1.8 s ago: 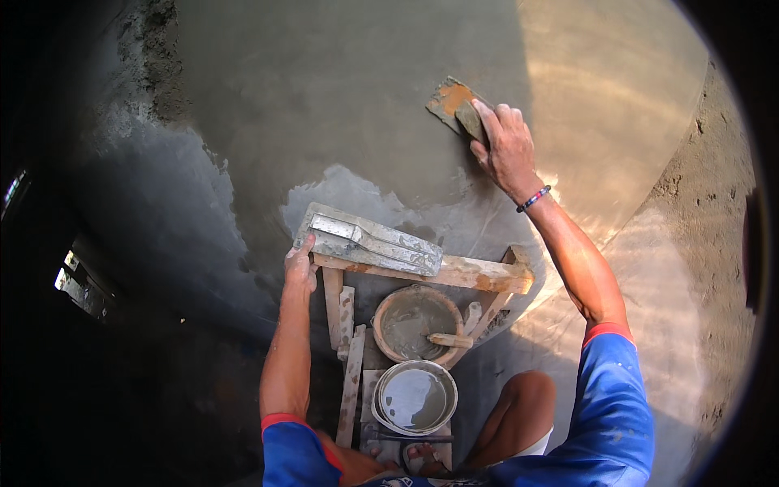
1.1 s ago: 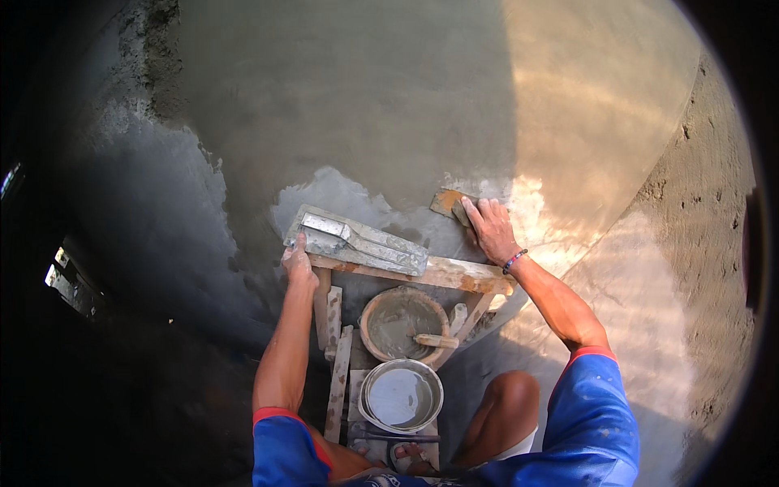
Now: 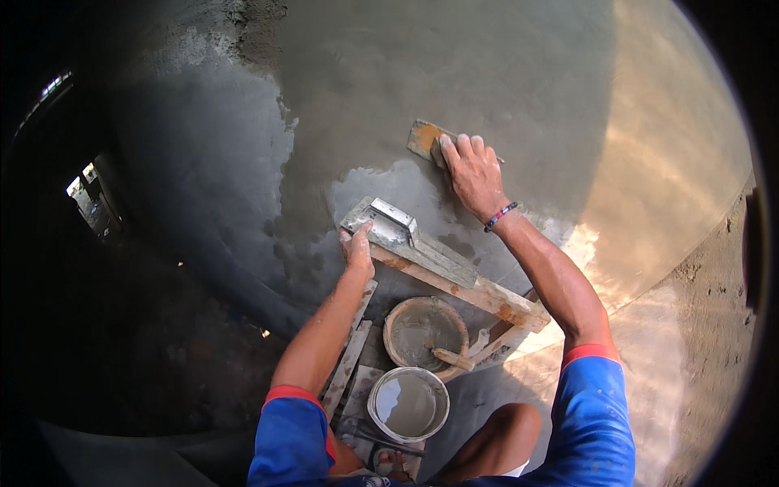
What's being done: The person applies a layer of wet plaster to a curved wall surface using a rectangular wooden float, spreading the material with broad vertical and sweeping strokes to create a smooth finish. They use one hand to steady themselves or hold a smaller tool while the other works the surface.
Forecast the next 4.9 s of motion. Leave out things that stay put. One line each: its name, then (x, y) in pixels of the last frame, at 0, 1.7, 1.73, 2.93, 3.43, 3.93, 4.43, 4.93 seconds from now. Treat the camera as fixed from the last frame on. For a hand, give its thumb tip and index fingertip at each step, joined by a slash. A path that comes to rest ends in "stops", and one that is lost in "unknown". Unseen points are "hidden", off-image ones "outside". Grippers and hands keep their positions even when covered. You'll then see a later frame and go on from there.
rectangular wooden float: (446, 147) (372, 21) (357, 46) outside outside outside (451, 86) (490, 136)
left hand: (370, 223)/(354, 216) (379, 225)/(362, 217) (380, 225)/(364, 218) (381, 230)/(364, 218) stops
right hand: (455, 164)/(448, 139) (379, 26)/(374, 13) (378, 54)/(370, 40) outside outside outside (468, 91)/(446, 70) (516, 148)/(496, 125)

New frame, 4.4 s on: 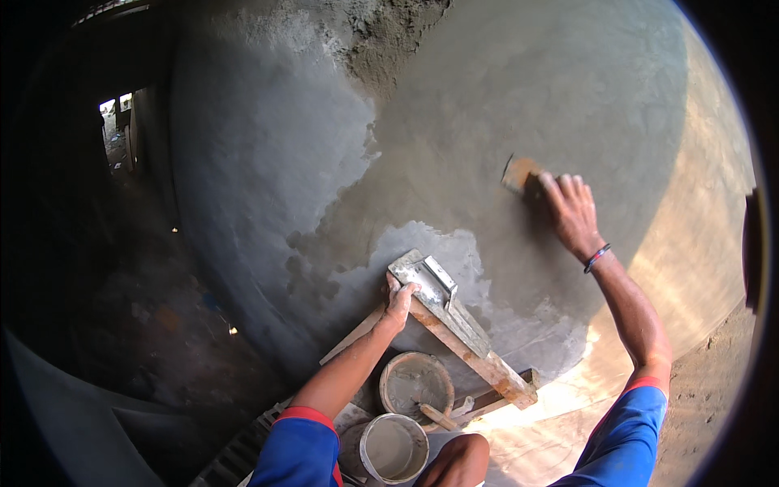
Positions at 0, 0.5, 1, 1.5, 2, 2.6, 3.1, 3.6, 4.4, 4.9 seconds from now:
rectangular wooden float: (536, 185) (548, 237) (644, 224) (662, 251) (555, 292) (668, 187) (688, 158) (631, 129) (605, 94) (560, 133)
left hand: (417, 285)/(401, 266) (415, 287)/(399, 267) (420, 288)/(406, 266) (419, 288)/(406, 267) (417, 287)/(402, 265) (414, 286)/(395, 264) (418, 292)/(401, 269) (411, 283)/(394, 264) (408, 283)/(389, 264) (412, 282)/(384, 266)
right hand: (546, 194)/(538, 170) (564, 253)/(557, 230) (637, 242)/(645, 219) (645, 263)/(661, 242) (567, 302)/(566, 280) (659, 198)/(671, 179) (661, 166)/(674, 148) (634, 147)/(651, 130) (619, 114)/(631, 97) (578, 156)/(581, 133)

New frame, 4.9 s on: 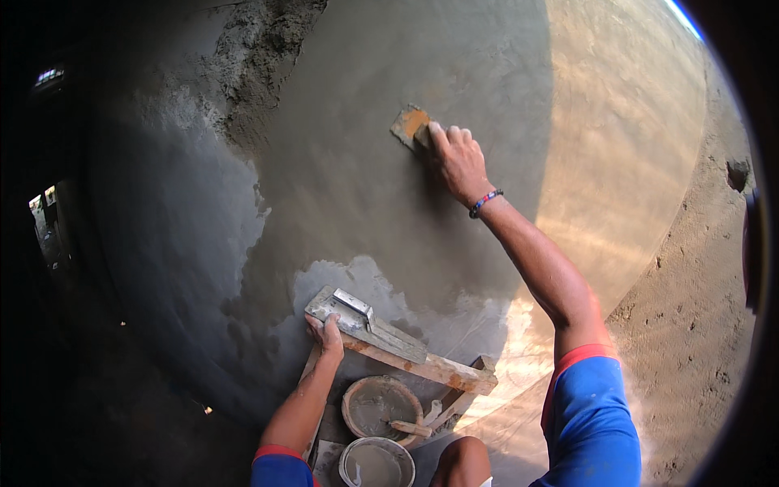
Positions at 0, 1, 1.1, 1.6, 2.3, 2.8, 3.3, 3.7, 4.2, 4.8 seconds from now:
rectangular wooden float: (424, 135) (580, 190) (498, 202) (590, 215) (532, 326) (559, 317) (599, 228) (484, 108) (496, 49) (469, 365)
left hand: (335, 315)/(307, 308) (333, 322)/(309, 304) (322, 322)/(297, 303) (352, 277)/(352, 281) (486, 254)/(507, 213) (511, 256)/(530, 221) (496, 203)/(499, 159) (471, 206)/(466, 160) (429, 260)/(433, 245) (341, 280)/(337, 278)
right hand: (447, 150)/(444, 127) (565, 207)/(584, 190) (508, 227)/(522, 203) (580, 230)/(598, 218) (526, 330)/(539, 313) (548, 320)/(564, 312) (590, 235)/(605, 226) (502, 123)/(509, 109) (505, 61)/(515, 56) (468, 359)/(465, 334)

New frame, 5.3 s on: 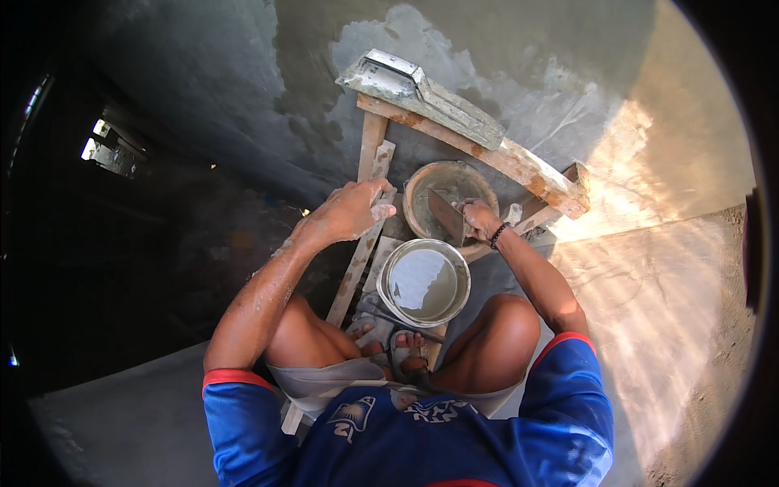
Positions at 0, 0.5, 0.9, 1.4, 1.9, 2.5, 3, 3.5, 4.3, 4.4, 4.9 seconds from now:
rectangular wooden float: (448, 217) (429, 221) (460, 210) (590, 115) hidden hidden hidden hidden hidden hidden hidden
left hand: (387, 211)/(379, 190) (368, 220)/(359, 201) (366, 160)/(351, 149) (389, 131)/(375, 109) (399, 122)/(379, 102) (394, 125)/(375, 106) (395, 120)/(382, 104) (397, 119)/(384, 104) (396, 123)/(379, 102) stops
right hand: (452, 206)/(449, 211) (437, 210)/(431, 213) (470, 200)/(457, 200) (611, 128)/(587, 101) unknown

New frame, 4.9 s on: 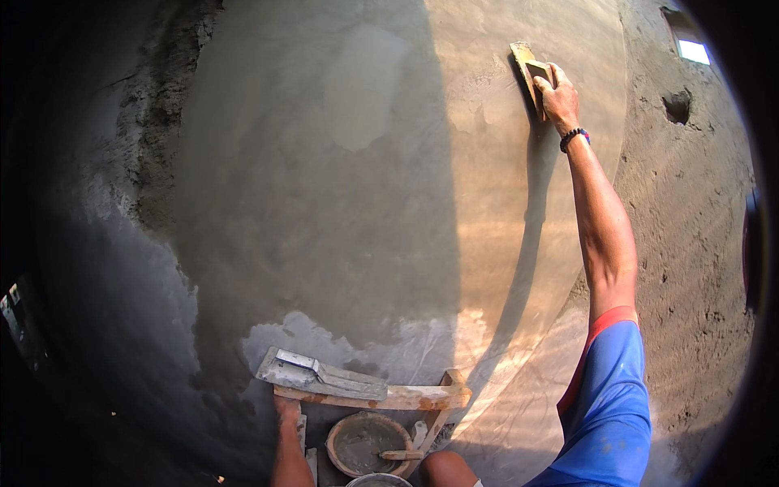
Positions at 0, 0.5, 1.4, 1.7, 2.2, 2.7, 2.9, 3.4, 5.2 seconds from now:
rectangular wooden float: (532, 80) (533, 74) (444, 170) (521, 67) (382, 215) (381, 192) (497, 60) (423, 197) (309, 192)
right hand: (531, 76)/(545, 62) (533, 82)/(544, 64) (468, 178)/(465, 147) (525, 67)/(538, 53) (409, 207)/(401, 176) (411, 181)/(400, 152) (497, 64)/(508, 46) (455, 196)/(443, 171) (344, 176)/(327, 158)

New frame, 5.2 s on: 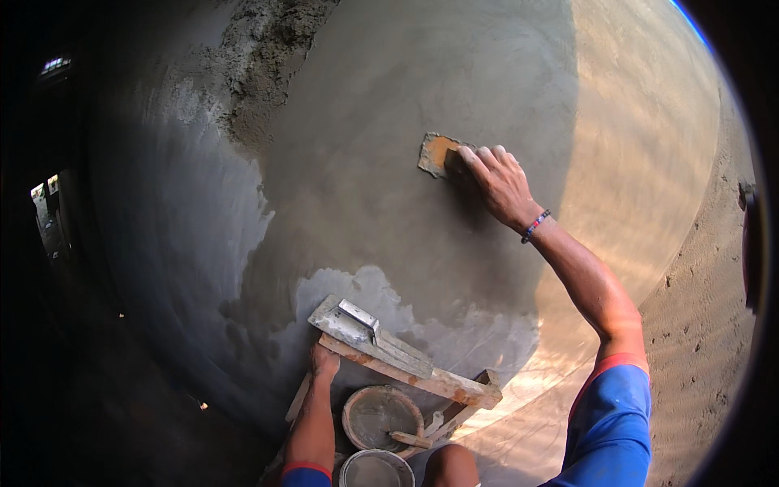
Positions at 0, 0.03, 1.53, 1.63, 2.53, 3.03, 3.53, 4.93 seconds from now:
rectangular wooden float: (453, 161) (474, 167) (506, 194) (494, 282) (512, 287) (529, 236) (575, 126) (493, 112)
left hand: (341, 345)/(332, 334) (341, 346)/(332, 334) (344, 345)/(334, 332) (342, 347)/(332, 334) (342, 345)/(329, 329) (344, 346)/(330, 327) (343, 352)/(322, 327) (495, 130)/(502, 105)
right hand: (490, 158)/(481, 135) (498, 178)/(487, 155) (528, 216)/(527, 187) (514, 293)/(499, 276) (520, 309)/(522, 280) (520, 254)/(544, 231) (569, 125)/(588, 125) (458, 375)/(460, 360)

